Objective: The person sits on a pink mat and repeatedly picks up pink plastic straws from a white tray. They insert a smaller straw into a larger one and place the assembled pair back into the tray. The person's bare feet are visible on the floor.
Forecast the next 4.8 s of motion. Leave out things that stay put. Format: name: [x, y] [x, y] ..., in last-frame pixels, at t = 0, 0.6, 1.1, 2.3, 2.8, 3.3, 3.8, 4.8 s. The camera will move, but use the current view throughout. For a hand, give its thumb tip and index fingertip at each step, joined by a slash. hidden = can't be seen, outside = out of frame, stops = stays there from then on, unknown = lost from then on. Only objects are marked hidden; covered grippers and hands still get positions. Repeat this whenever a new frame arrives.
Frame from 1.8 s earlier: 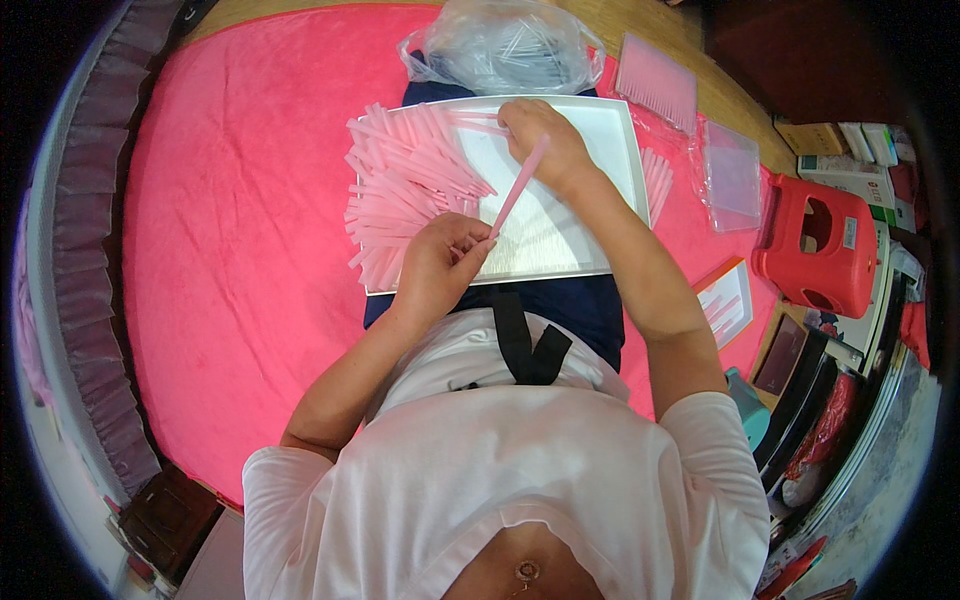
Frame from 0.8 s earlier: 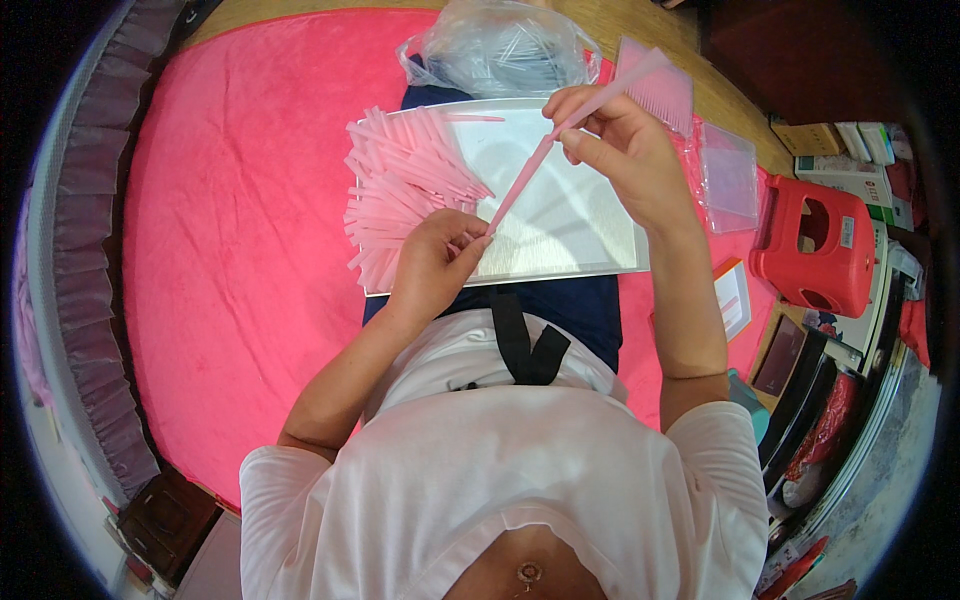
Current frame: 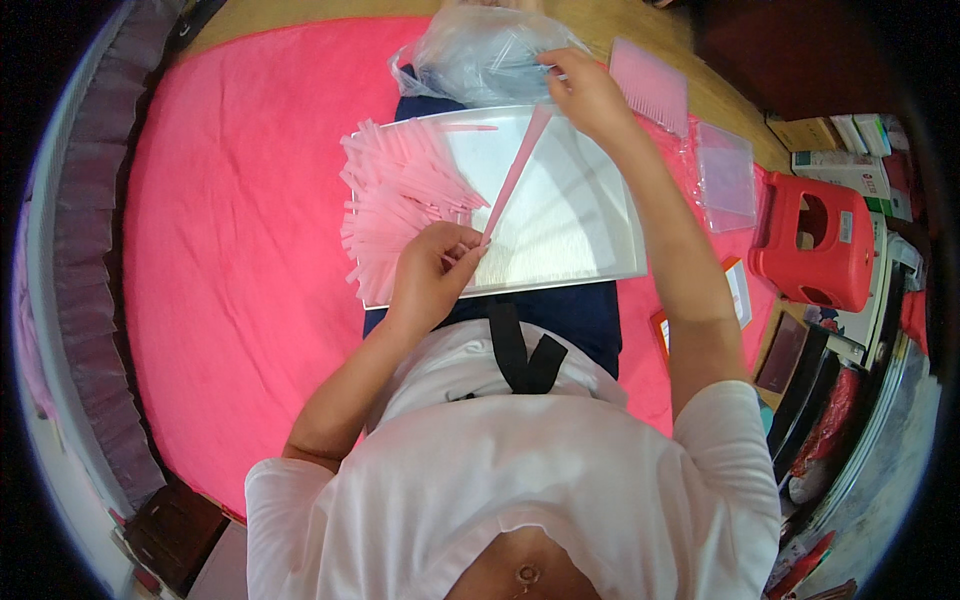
pink plastic straw: [510, 183] [499, 175] [507, 178] [515, 184] [508, 179] [509, 163] [691, 139] hidden
thin clear tube: hidden hidden [578, 48] [576, 80] hidden hidden hidden hidden
left hand: [480, 253]/[478, 244] [477, 247]/[477, 239] [477, 250]/[477, 240] [479, 255]/[481, 245] [485, 254]/[484, 248] [504, 252]/[504, 246] [516, 259]/[519, 254] [516, 267]/[520, 265]
right hand: [549, 78]/[538, 59] [524, 76]/[517, 73] [587, 32]/[579, 30] [603, 90]/[583, 62] [587, 135]/[554, 88] [509, 231]/[507, 206] [657, 185]/[660, 172] [668, 171]/[670, 166]

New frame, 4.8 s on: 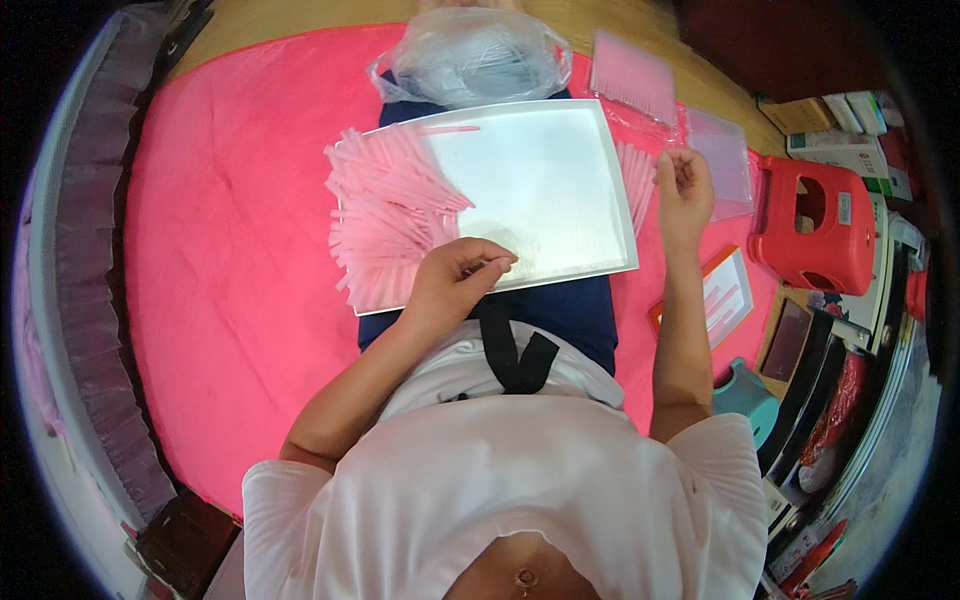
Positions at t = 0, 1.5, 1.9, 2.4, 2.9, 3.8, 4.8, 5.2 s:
pink plastic straw: hidden [454, 172] [448, 177] [497, 208] [500, 211] [425, 172] [486, 197] [474, 188]
pink plastic straw: hidden [478, 166] [492, 174] [554, 122] [540, 132] hidden hidden hidden
pink plastic straw: hidden hidden hidden hidden hidden [443, 190] [530, 96] [485, 156]
left hand: [503, 266]/[508, 263] [470, 229]/[472, 216] [465, 225]/[472, 218] [478, 247]/[480, 237] [480, 250]/[480, 238] [436, 226]/[435, 215] [462, 246]/[462, 235] [456, 243]/[456, 233]
right hand: [655, 160]/[657, 154] [482, 218]/[486, 201] [486, 216]/[492, 205] [519, 170]/[512, 151] [509, 183]/[501, 165] [462, 205]/[453, 180] [504, 153]/[504, 113] [502, 149]/[500, 131]

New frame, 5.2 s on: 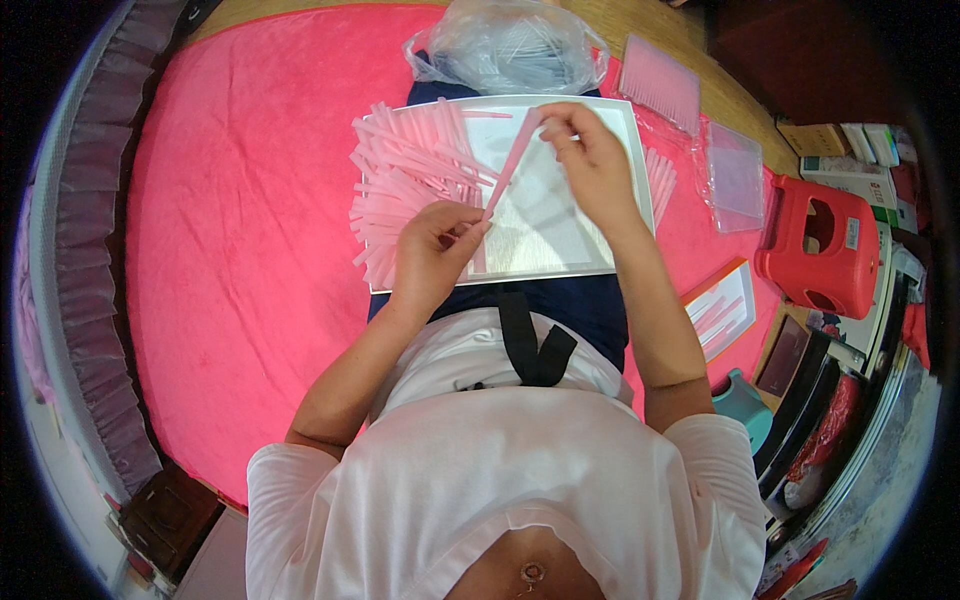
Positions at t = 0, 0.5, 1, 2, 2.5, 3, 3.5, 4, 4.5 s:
pink plastic straw: [504, 175] [493, 164] [519, 175] [520, 166] [512, 159] [508, 158] [522, 164] [530, 168] [534, 168]
pink plastic straw: hidden [472, 164] [616, 69] hidden hidden hidden hidden hidden hidden
thin clear tube: hidden hidden hidden hidden hidden hidden [597, 48] [612, 63] [598, 84]
right hand: [538, 139]/[538, 122] [505, 174]/[501, 149] [574, 106]/[586, 66] [561, 62]/[553, 40] [528, 58]/[515, 51] [528, 55]/[520, 51] [617, 30]/[616, 4] [633, 49]/[631, 18] [620, 68]/[614, 40]

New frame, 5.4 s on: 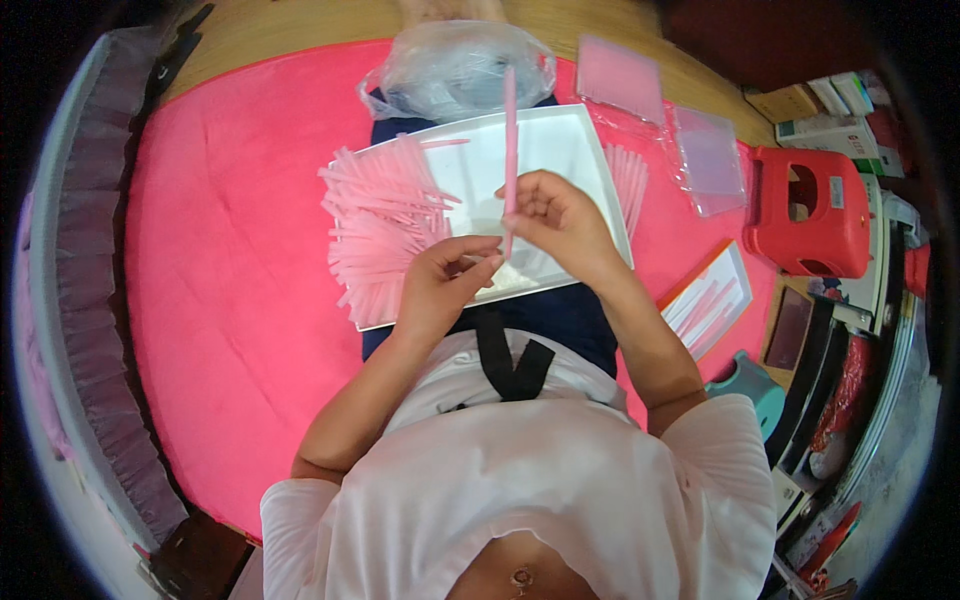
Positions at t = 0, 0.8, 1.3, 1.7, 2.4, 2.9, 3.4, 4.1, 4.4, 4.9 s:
pink plastic straw: [510, 162] [625, 181] hidden hidden hidden hidden hidden hidden hidden hidden
pink plastic straw: hidden hidden hidden hidden [436, 210] [437, 189] [364, 188] [436, 201] [459, 210] [461, 214]
pink plastic straw: hidden hidden hidden hidden hidden hidden [437, 208] [474, 127] [490, 109] [495, 125]
left hand: [495, 261]/[497, 248] [483, 269]/[491, 261] [469, 267]/[476, 269] [458, 257]/[467, 257] [404, 195]/[418, 189] [442, 222]/[451, 211] [390, 214]/[396, 206] [442, 247]/[439, 236] [448, 251]/[445, 240] [451, 254]/[446, 242]
right hand: [514, 217]/[510, 191] [626, 198]/[634, 194] [479, 206]/[477, 188] [461, 195]/[456, 179] [475, 231]/[469, 213] [474, 223]/[470, 211] [469, 199]/[470, 187] [459, 175]/[457, 149] [467, 168]/[461, 130] [474, 180]/[460, 152]

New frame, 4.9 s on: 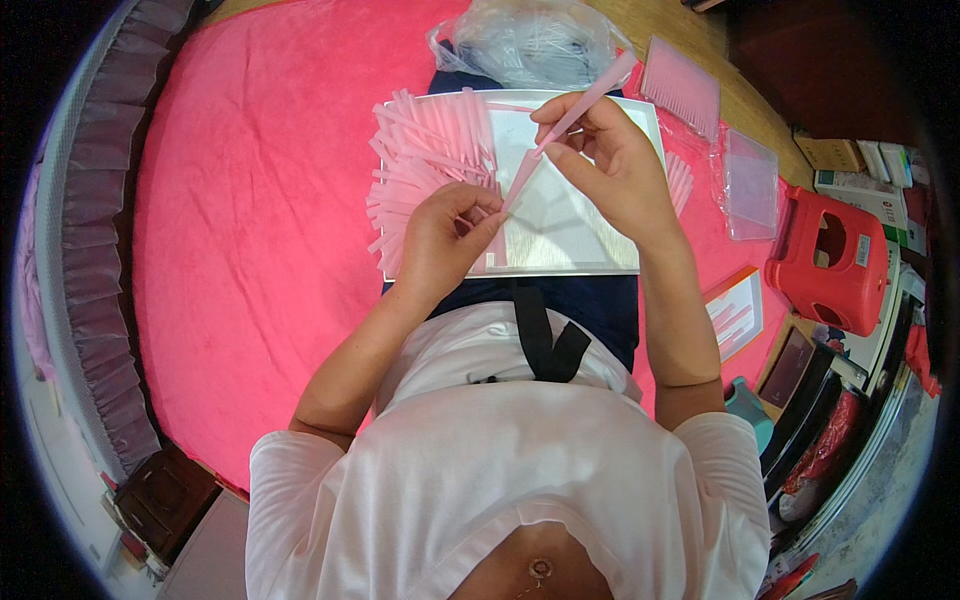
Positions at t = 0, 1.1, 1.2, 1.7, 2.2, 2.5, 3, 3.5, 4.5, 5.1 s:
pink plastic straw: [519, 181] [453, 138] [455, 137] [499, 155] [531, 181] [534, 180] [476, 139] [429, 112] [535, 161] [537, 167]
pink plastic straw: [504, 106] [501, 106] [501, 107] [569, 113] [612, 78] [598, 87] hidden hidden hidden hidden
pink plastic straw: hidden hidden hidden hidden hidden hidden hidden [471, 128] [652, 80] [649, 105]
left hand: [501, 220]/[497, 207] [468, 196]/[467, 184] [470, 196]/[468, 185] [491, 214]/[487, 204] [501, 229]/[499, 218] [502, 231]/[500, 219] [471, 206]/[469, 194] [453, 188]/[447, 175] [490, 227]/[487, 216] [490, 227]/[487, 216]
right hand: [552, 149]/[544, 118] [530, 117]/[524, 104] [531, 117]/[525, 106] [575, 154]/[570, 137] [582, 130]/[586, 100] [572, 142]/[573, 113] [524, 153]/[523, 137] [483, 172]/[483, 158] [597, 114]/[589, 93] [598, 128]/[584, 99]

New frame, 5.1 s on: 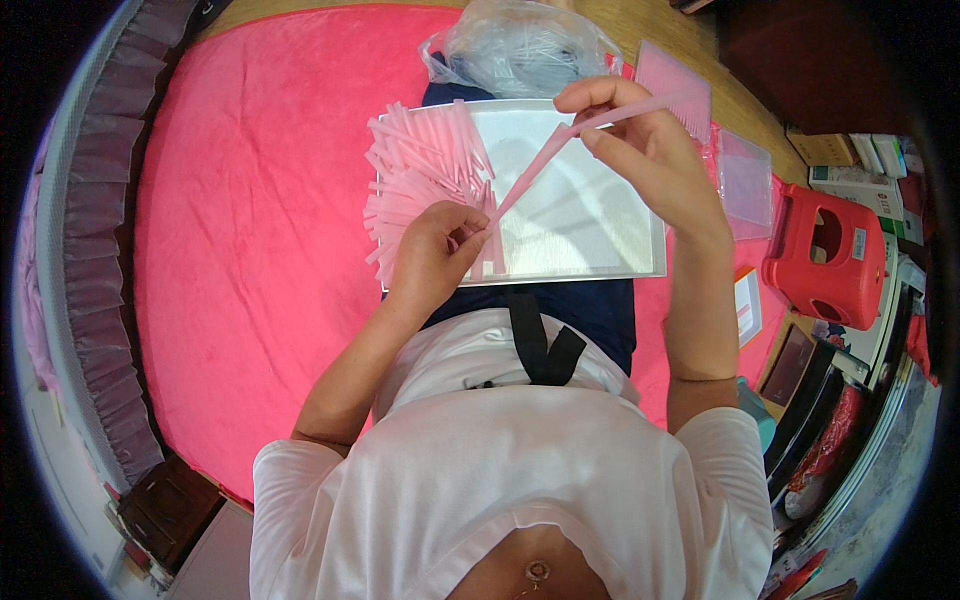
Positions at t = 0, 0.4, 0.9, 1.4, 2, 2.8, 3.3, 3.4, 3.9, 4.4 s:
pink plastic straw: [528, 175] [525, 157] [495, 150] [487, 146] [532, 171] [558, 183] [565, 184] [564, 182] [567, 146] [728, 132]
thin clear tube: hidden hidden hidden hidden [636, 84] [683, 109] [656, 125] hidden hidden hidden
left hand: [484, 236]/[481, 225] [484, 233]/[480, 223] [485, 234]/[482, 226] [491, 238]/[489, 226] [492, 240]/[490, 231] [498, 244]/[499, 235] [505, 247]/[503, 237] [506, 248]/[505, 237] [534, 244]/[533, 235] [542, 244]/[544, 229]
right hand: [584, 134]/[569, 107] [601, 84]/[577, 51] [536, 56]/[527, 52] [526, 44]/[523, 42] [637, 79]/[657, 58] [712, 101]/[730, 79] [680, 112]/[694, 90] [675, 120]/[672, 97] [543, 226]/[542, 192] [677, 179]/[684, 166]

